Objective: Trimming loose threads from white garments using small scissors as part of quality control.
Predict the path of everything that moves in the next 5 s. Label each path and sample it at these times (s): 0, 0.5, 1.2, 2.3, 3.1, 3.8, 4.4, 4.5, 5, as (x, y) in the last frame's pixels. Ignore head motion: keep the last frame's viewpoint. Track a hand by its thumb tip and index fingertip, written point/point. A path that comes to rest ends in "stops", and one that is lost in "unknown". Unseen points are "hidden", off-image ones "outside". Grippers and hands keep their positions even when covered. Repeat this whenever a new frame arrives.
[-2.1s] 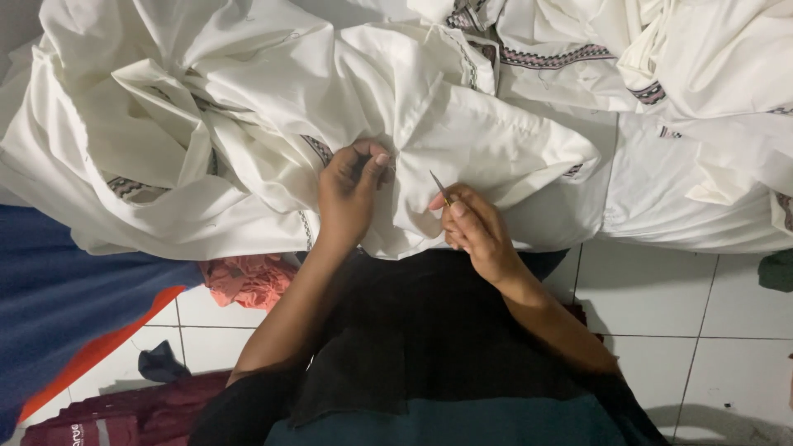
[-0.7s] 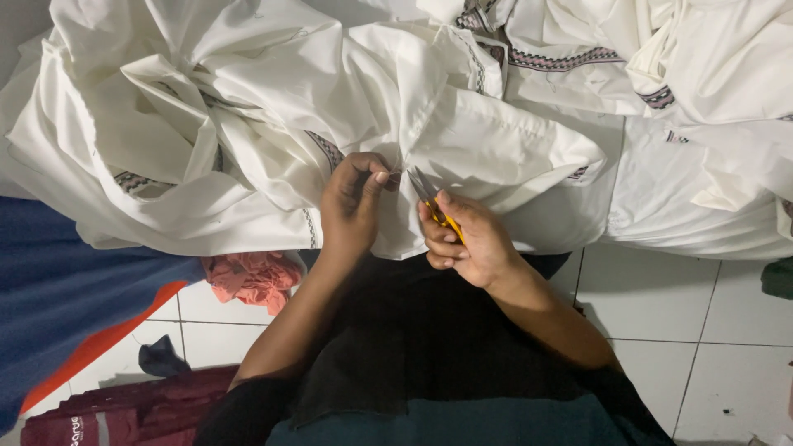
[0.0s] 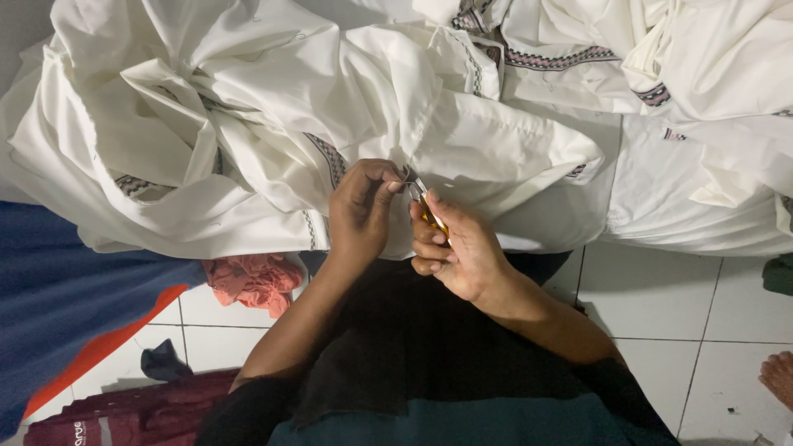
yellow-handled thread snips: (428, 211) (428, 209) (427, 220) (419, 234) (438, 219) (423, 230) (411, 220) (414, 217) (418, 238)
left hand: (397, 176)/(397, 184) (392, 179)/(395, 186) (383, 199)/(388, 207) (372, 221)/(376, 228) (408, 196)/(396, 182) (375, 196)/(380, 193) (378, 203)/(382, 200) stops
right hand: (431, 192)/(411, 211) (432, 198)/(415, 216) (431, 207)/(413, 229) (424, 223)/(409, 244) (449, 208)/(425, 225) (430, 217)/(408, 238) (418, 205)/(399, 226) (416, 203)/(400, 222) (423, 222)/(407, 245)

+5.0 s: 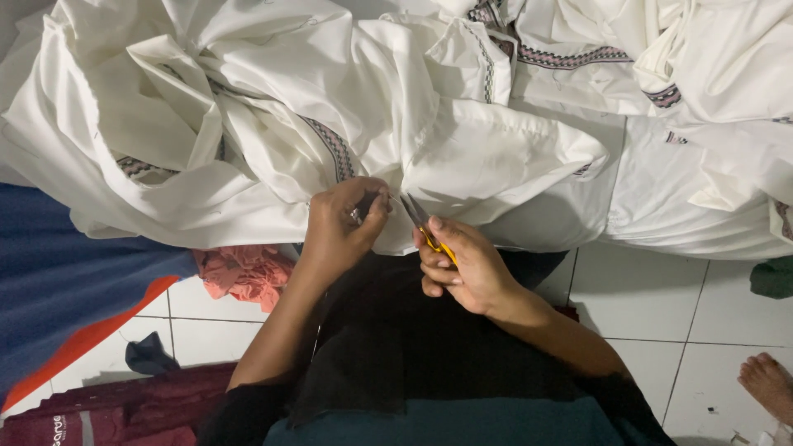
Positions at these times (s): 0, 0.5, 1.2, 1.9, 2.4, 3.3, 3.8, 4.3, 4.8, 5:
yellow-handled thread snips: (426, 233) (418, 226) (422, 234) (468, 185) (476, 183) (499, 177) (427, 205) (412, 194) stops
left hand: (384, 197)/(388, 196) (384, 200)/(387, 198) (356, 209)/(363, 215) (398, 217)/(389, 212) (437, 152)/(409, 113) (385, 135)/(384, 141) (383, 149)/(379, 148) (383, 160)/(377, 159) (377, 161)/(372, 162) (379, 165)/(374, 166)
right hand: (432, 216)/(414, 239) (422, 210)/(408, 233) (428, 221)/(414, 242) (477, 177)/(453, 187) (488, 175)/(460, 183) (480, 174)/(497, 169) (439, 195)/(414, 202) (421, 182)/(398, 196) (417, 188)/(397, 203) (423, 189)/(404, 202)

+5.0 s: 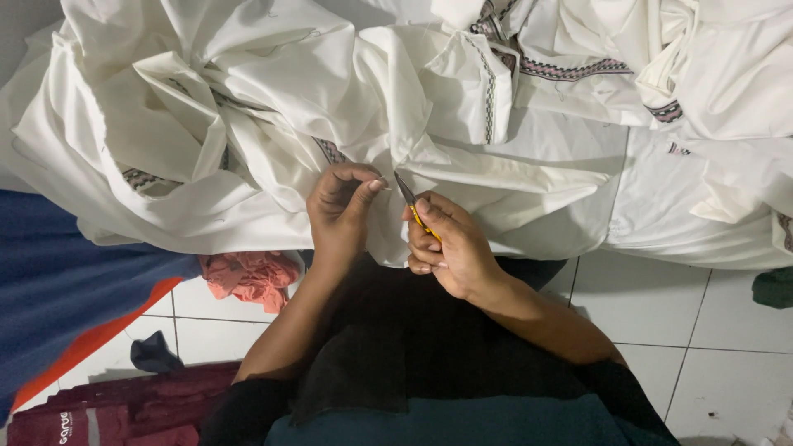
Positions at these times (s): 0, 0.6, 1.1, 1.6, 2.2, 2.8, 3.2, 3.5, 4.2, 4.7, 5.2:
yellow-handled thread snips: (414, 208) (475, 149) (539, 140) (501, 151) (455, 182) (486, 163) (494, 159) (495, 162) (477, 172) (488, 186) (446, 186)
left hand: (380, 177)/(375, 178) (411, 176)/(380, 147) (398, 161)/(393, 163) (402, 169)/(396, 169) (412, 180)/(419, 172) (413, 178)/(420, 166) (399, 176)/(404, 155) (386, 164)/(388, 154) (373, 171)/(380, 162) (365, 169)/(372, 169) (366, 171)/(353, 133)
right hand: (423, 200)/(404, 213) (441, 161)/(456, 144) (513, 137)/(504, 154) (483, 143)/(479, 155) (430, 182)/(436, 177) (463, 163)/(464, 169) (465, 162)/(472, 163) (465, 166)/(472, 161) (451, 180)/(457, 168) (464, 185)/(470, 178) (439, 190)/(453, 176)

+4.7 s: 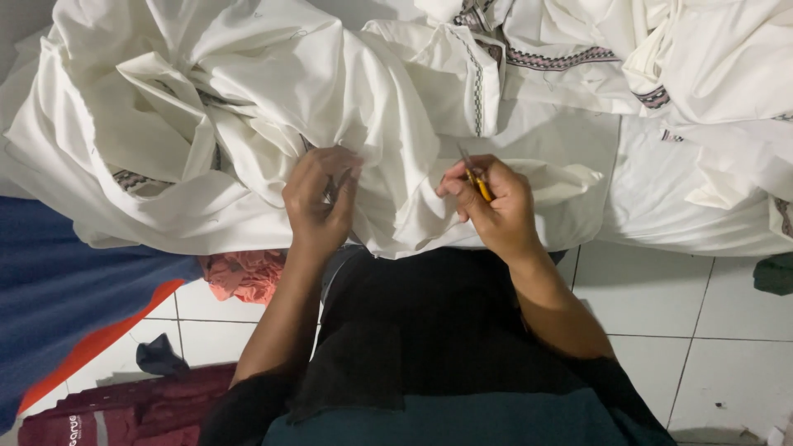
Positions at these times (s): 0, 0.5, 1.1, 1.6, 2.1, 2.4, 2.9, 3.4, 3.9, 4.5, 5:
yellow-handled thread snips: (476, 178) (437, 180) (458, 171) (468, 168) (429, 188) (590, 217) (533, 244) (544, 148) (437, 56) (528, 155) (485, 178)
white garment with patterned trim: (279, 128) (280, 127) (278, 127) (275, 129) (282, 122) (293, 137) (306, 153) (299, 160) (320, 156) (344, 128) (329, 124)
left hand: (352, 165)/(358, 164) (355, 166)/(339, 129) (401, 231)/(395, 225) (373, 219)/(365, 221) (299, 165)/(280, 145) (250, 141)/(228, 107) (312, 128)/(297, 50) (257, 192)/(244, 165) (242, 133)/(216, 110) (141, 111)/(78, 69) (432, 187)/(436, 187)
right hand: (452, 178)/(458, 171) (430, 184)/(443, 169) (440, 171)/(451, 161) (441, 167)/(456, 163) (432, 188)/(424, 171) (570, 198)/(572, 198) (515, 245)/(500, 242) (520, 132)/(520, 127) (430, 50)/(433, 51) (501, 143)/(489, 144) (454, 174)/(449, 189)

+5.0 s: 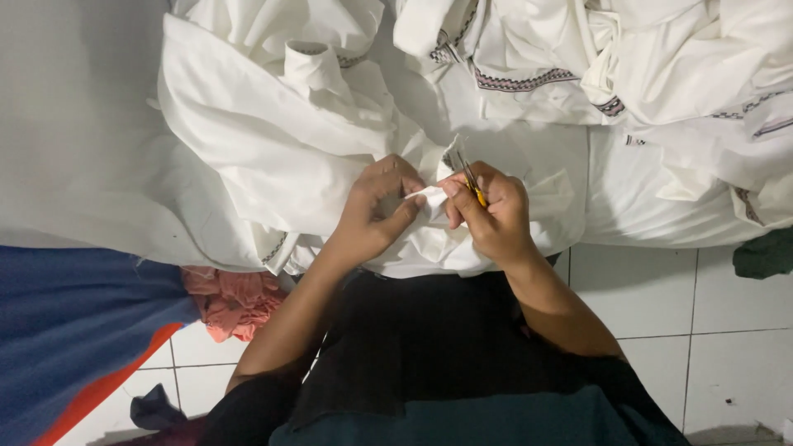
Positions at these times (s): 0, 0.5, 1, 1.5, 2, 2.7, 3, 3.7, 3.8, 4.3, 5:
yellow-handled thread snips: (473, 185) (503, 180) (487, 203) (473, 189) (472, 198) (460, 192) (462, 195) (456, 194) (454, 193) (456, 194) (458, 198)
left hand: (426, 198)/(430, 197) (446, 205)/(442, 184) (449, 195)/(448, 180) (454, 201)/(450, 167) (425, 174)/(427, 170) (432, 177)/(436, 172) (432, 178)/(435, 172) (423, 178)/(425, 175) (422, 177)/(424, 175) (425, 177)/(426, 176) (420, 185)/(420, 176)
right hand: (445, 183)/(442, 198) (479, 179)/(467, 188) (480, 207)/(477, 191) (460, 188)/(459, 190) (466, 201)/(464, 187) (455, 203)/(460, 186) (456, 201)/(460, 187) (450, 204)/(459, 186) stops

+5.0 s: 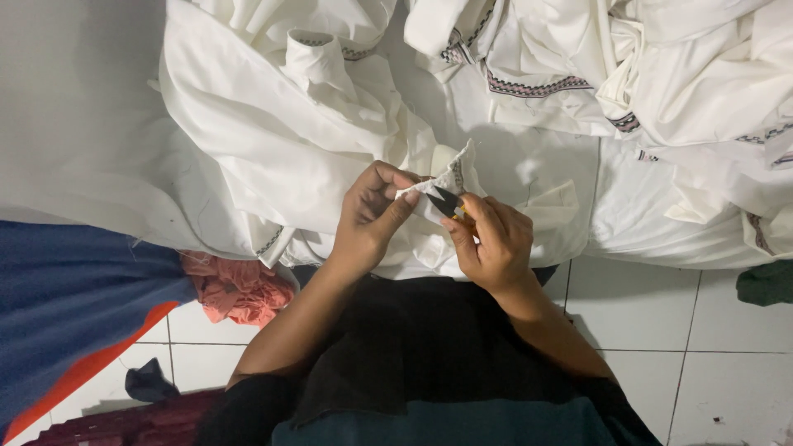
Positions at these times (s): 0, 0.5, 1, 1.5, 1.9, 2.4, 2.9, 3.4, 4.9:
yellow-handled thread snips: (455, 208) (441, 205) (440, 209) (479, 189) (755, 228) (517, 189) (474, 188) (495, 192) (520, 172)
white garment with patterned trim: (331, 142) (328, 143) (330, 144) (322, 143) (357, 160) (330, 157) (341, 173) (321, 164) (375, 147)
left hand: (416, 192)/(418, 182) (416, 202)/(422, 188) (414, 202)/(421, 190) (443, 226)/(448, 222) (281, 142)/(281, 135) (248, 143)/(234, 100) (208, 89)/(183, 67) (87, 141)/(64, 99) (389, 191)/(394, 188)
right hand: (442, 217)/(458, 194) (435, 216)/(446, 194) (434, 215)/(443, 198) (453, 195)/(462, 189) (709, 200)/(755, 200) (497, 190)/(515, 169) (477, 183)/(481, 181) (476, 180)/(477, 179) (479, 185)/(484, 185)

